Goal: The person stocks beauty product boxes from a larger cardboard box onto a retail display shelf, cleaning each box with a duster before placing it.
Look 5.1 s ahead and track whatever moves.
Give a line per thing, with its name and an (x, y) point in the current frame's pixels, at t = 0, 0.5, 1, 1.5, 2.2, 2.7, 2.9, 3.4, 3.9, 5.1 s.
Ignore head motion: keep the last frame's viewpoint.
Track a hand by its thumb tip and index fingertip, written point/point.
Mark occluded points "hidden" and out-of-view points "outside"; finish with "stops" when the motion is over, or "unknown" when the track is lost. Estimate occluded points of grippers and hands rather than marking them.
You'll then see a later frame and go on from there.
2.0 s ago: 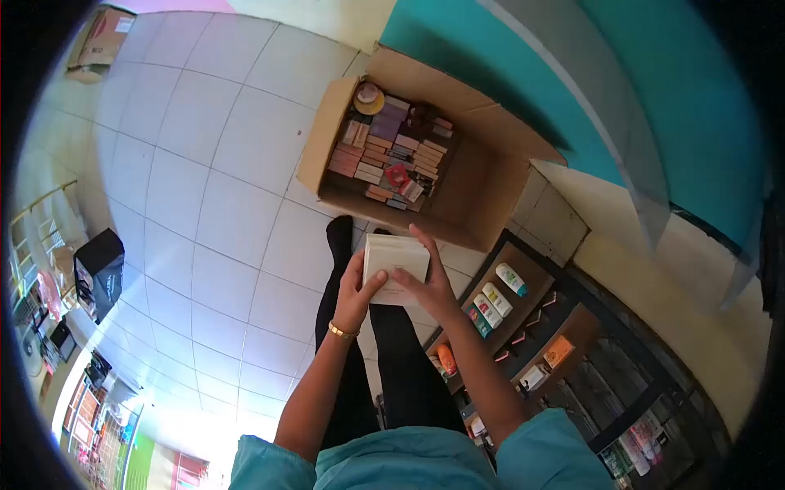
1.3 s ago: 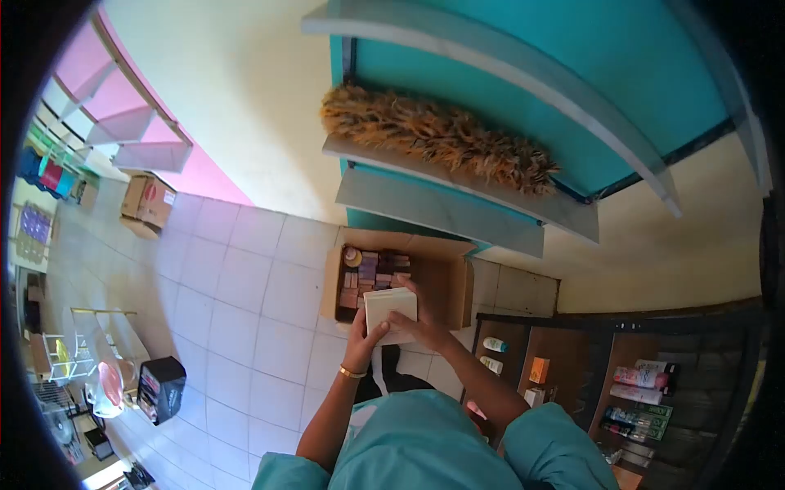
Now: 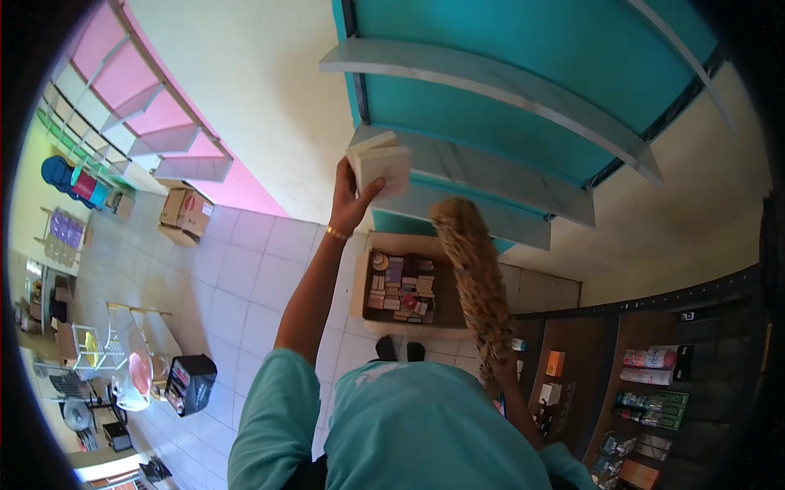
brown feather duster: (476, 282) (515, 282) (507, 270) (508, 269) (394, 229) (342, 277) (407, 215) (320, 263) (414, 209) (422, 226)
white square product box: (384, 171) (391, 134) (390, 137) (380, 170) (306, 267) (251, 280) (253, 247) (277, 257) (299, 266) (299, 255)
white square product box: (370, 145) (381, 119) (386, 119) (387, 128) stops
left hand: (379, 178)/(358, 152) (393, 147)/(367, 118) (386, 152)/(364, 126) (371, 181)/(360, 166) (288, 276)/(304, 239) (225, 295)/(246, 233) (218, 269)/(240, 216) (253, 272)/(269, 237) (308, 279)/(283, 259) (271, 269)/(299, 247)
right hand: (485, 358)/(499, 343) (497, 360)/(513, 349) (492, 356)/(509, 342) (494, 358)/(506, 345) (459, 332)/(465, 316) (431, 357)/(432, 339) (453, 340)/(459, 310) (427, 345)/(435, 326) (482, 329)/(484, 318) (470, 321)/(474, 298)

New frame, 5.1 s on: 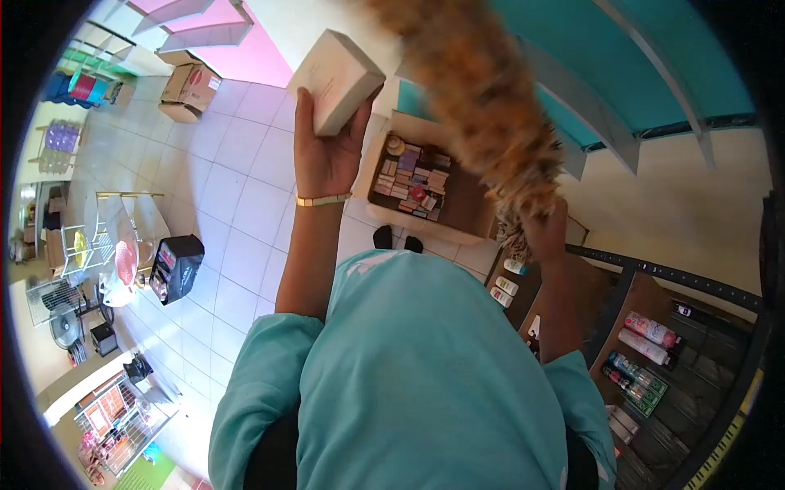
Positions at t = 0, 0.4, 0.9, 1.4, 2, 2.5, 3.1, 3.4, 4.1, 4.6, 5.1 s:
brown feather duster: (481, 96) (480, 84) (385, 111) (385, 126) (468, 110) (359, 225) (384, 242) (414, 206) (448, 256) (433, 255) (457, 251)
white square product box: (336, 82) (333, 87) hidden hidden (319, 115) (243, 144) (346, 193) (323, 189) (373, 210) (393, 188) (390, 202)
left hand: (296, 92)/(336, 76) (313, 97)/(342, 88) (310, 120)/(336, 103) (312, 135)/(338, 117) (301, 126)/(320, 113) (229, 157)/(247, 136) (337, 198)/(336, 186) (320, 191)/(317, 182) (371, 220)/(362, 206) (389, 193)/(386, 184) (386, 207)/(384, 200)
right hand: (517, 211)/(526, 188) (514, 212)/(517, 199) (497, 231)/(506, 212) (491, 225)/(501, 204) (505, 226)/(511, 211) (453, 280)/(456, 267) (444, 279)/(449, 261) (455, 271)/(461, 263) (466, 291)/(476, 289) (447, 287)/(454, 291) (461, 283)/(471, 288)

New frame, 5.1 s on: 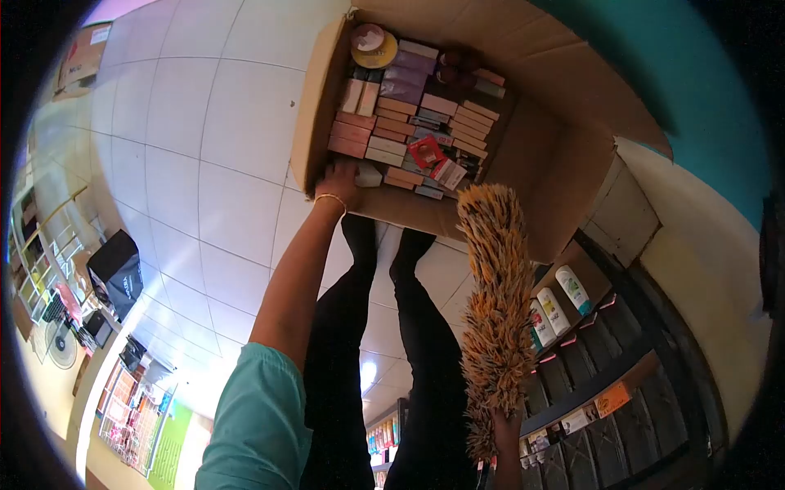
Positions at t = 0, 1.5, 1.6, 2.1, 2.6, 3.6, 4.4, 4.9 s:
brown feather duster: (497, 306) outside hidden hidden hidden hidden hidden hidden
right hand: (491, 406)/(505, 395) outside outside unknown

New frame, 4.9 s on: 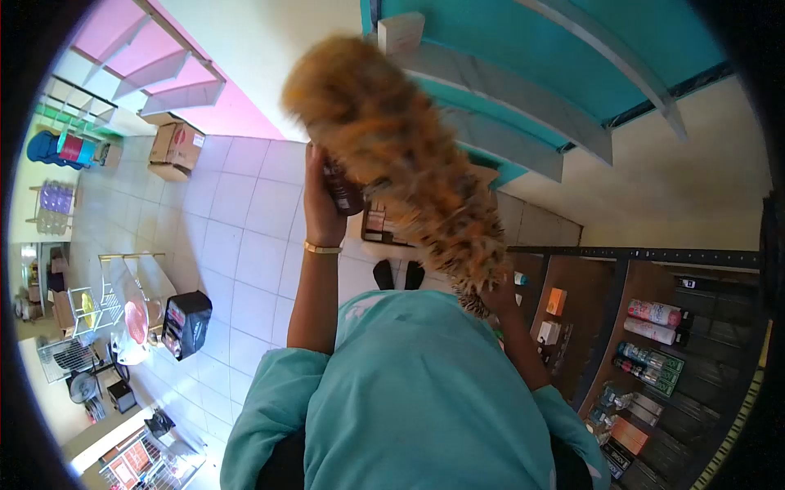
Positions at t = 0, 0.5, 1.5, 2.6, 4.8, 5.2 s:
brown feather duster: (405, 165) (389, 203) (485, 223) (465, 313) (449, 133) (411, 148)
white square product box: hidden hidden hidden (373, 232) (340, 141) (347, 152)
slim dark red cosmetic package: (343, 187) (352, 115) (378, 222) hidden hidden hidden
left hand: (310, 158)/(333, 143) (341, 177)/(356, 168) (381, 224)/(374, 214) (392, 239)/(392, 232) (323, 148)/(338, 129) (298, 148)/(338, 111)
right hand: (473, 271)/(473, 254) (481, 283)/(481, 274) (495, 291)/(503, 285) (473, 339)/(479, 345) (480, 245)/(486, 239) (495, 245)/(499, 231)

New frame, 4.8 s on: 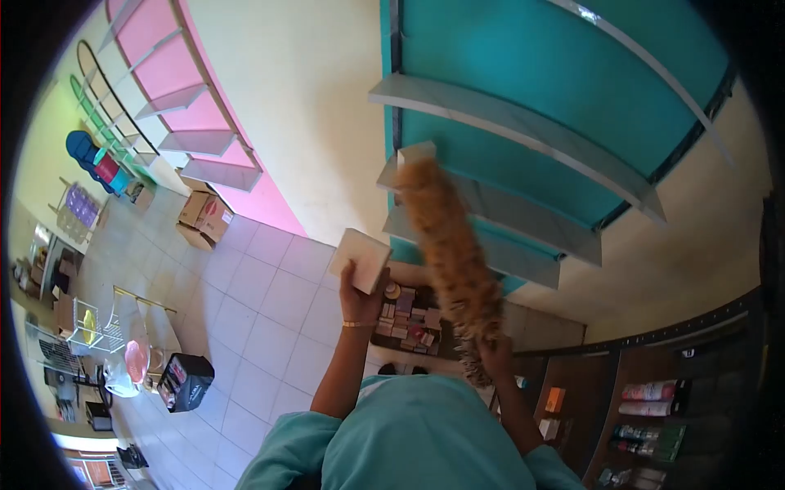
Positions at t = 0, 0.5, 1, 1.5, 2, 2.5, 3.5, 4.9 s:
brown feather duster: (451, 255) (418, 269) (451, 250) (406, 292) (530, 230) (536, 208) stops
white square product box: (361, 260) (367, 272) (362, 260) (362, 255) (363, 250) (424, 171) outside outside
left hand: (347, 264)/(360, 249) (329, 264)/(362, 238) (364, 262)/(346, 235) (358, 268)/(351, 245) (353, 254)/(358, 241) (416, 187)/(407, 154) outside outside
right hand: (473, 352)/(479, 346) (485, 351)/(489, 339) (494, 343)/(498, 333) (498, 357)/(504, 340) (579, 260)/(586, 243) (573, 248)/(592, 219) outside (618, 3)/(619, 5)

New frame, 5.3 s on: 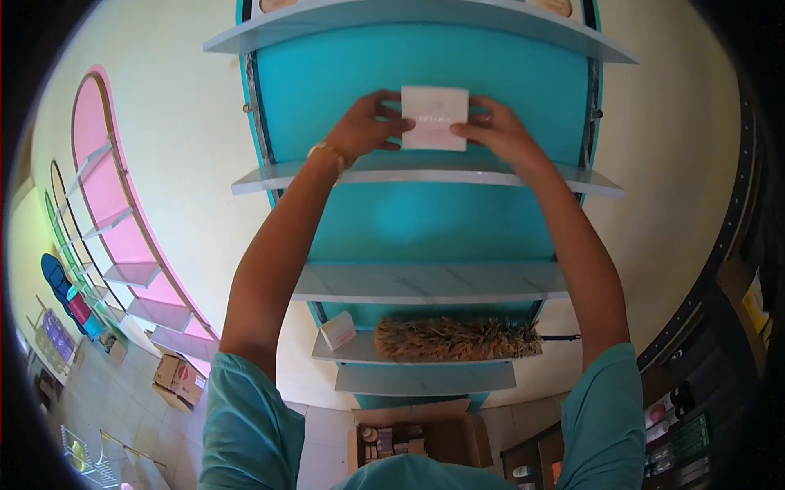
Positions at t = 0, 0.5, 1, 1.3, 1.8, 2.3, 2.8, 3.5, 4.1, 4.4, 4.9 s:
brown feather duster: (456, 339) (456, 339) (456, 339) (456, 339) (456, 339) (456, 339) (445, 341) (372, 389) (356, 392) (344, 385) (328, 433)
white square product box: (434, 119) (433, 252) stops
white square product box: (339, 331) (339, 331) (339, 331) (339, 331) (339, 331) (339, 331) (336, 331) (290, 396) (270, 392) (274, 396) (285, 388)
left hand: (415, 122)/(400, 101) (417, 257)/(413, 240) (419, 259)/(415, 245) (420, 261)/(415, 244) (422, 261)/(416, 246) (307, 329)/(303, 330) (338, 343)/(328, 331) (282, 402)/(282, 391) (261, 402)/(271, 392) (264, 407)/(277, 392) (288, 420)/(276, 407)
right hand: (454, 128)/(462, 106) (445, 259)/(452, 242) (446, 259)/(452, 243) (447, 261)/(455, 243) (446, 260)/(455, 244) (513, 293)/(521, 272) (499, 357)/(497, 328) (427, 444)/(429, 423) (411, 456)/(410, 440) (408, 447)/(405, 435) (411, 445)/(404, 430)

